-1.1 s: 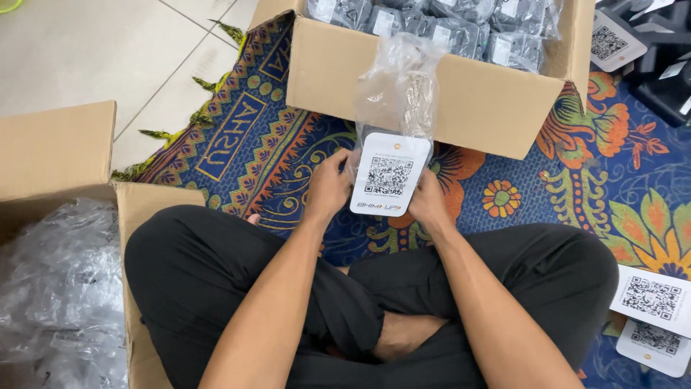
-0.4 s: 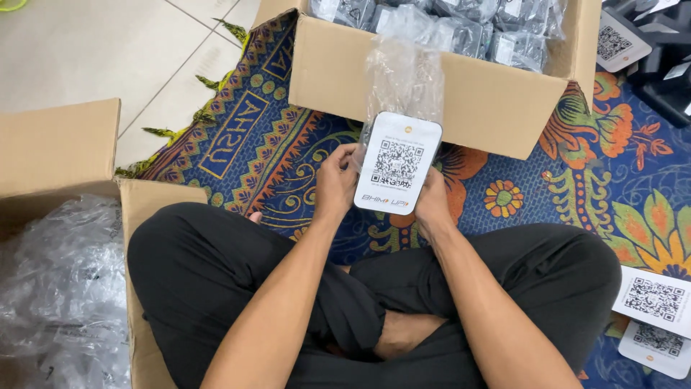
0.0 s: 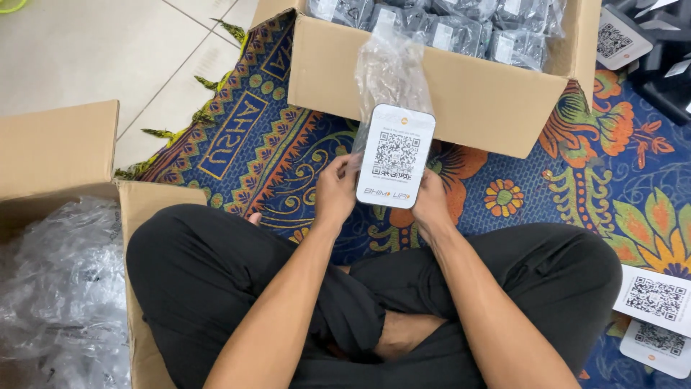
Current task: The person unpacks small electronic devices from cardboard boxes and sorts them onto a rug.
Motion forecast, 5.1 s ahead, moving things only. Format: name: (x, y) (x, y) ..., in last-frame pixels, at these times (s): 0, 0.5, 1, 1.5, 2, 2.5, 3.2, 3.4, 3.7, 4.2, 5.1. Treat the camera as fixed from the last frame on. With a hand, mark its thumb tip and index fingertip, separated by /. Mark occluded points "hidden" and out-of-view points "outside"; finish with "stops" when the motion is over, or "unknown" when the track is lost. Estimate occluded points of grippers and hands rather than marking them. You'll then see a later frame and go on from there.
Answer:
black QR code payment device: (395, 157) (370, 170) (371, 172) (374, 183) (380, 177) (388, 189) (378, 204) (396, 174) (381, 179) (378, 174) (386, 184)
clear plastic bag: (391, 78) (347, 149) (354, 155) (363, 158) (397, 174) (403, 188) (396, 218) (394, 198) (380, 205) (369, 191) (379, 187)
left hand: (357, 158)/(360, 158) (348, 187)/(355, 200) (348, 186)/(335, 195) (348, 175)/(339, 190) (350, 151)/(340, 173) (361, 175)/(370, 178) (400, 281)/(382, 275) (393, 213)/(361, 225) (382, 243)/(335, 190) (365, 227)/(359, 202) (353, 225)/(350, 199)
right hand: (400, 176)/(393, 166) (396, 183)/(386, 194) (404, 182)/(407, 190) (406, 172)/(414, 180) (452, 157)/(444, 177) (453, 161)/(424, 196) (400, 192)/(382, 201) (427, 174)/(413, 156) (405, 188)/(404, 155) (381, 229)/(382, 185) (387, 235)/(413, 146)

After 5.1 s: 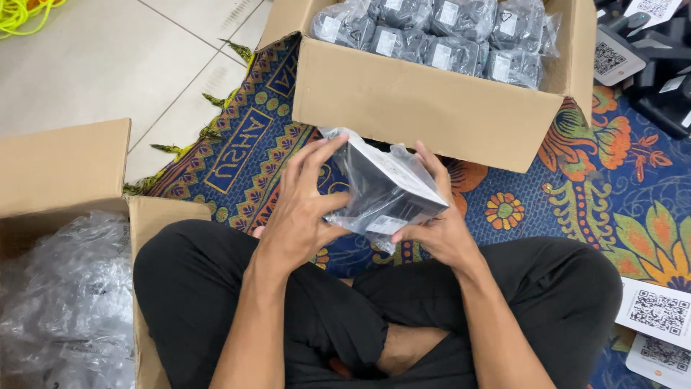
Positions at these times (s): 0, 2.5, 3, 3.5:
black QR code payment device: (387, 191) outside outside outside
clear plastic bag: (380, 194) outside outside outside
right hand: (388, 241)/(413, 155) outside (377, 4)/outside (378, 8)/outside

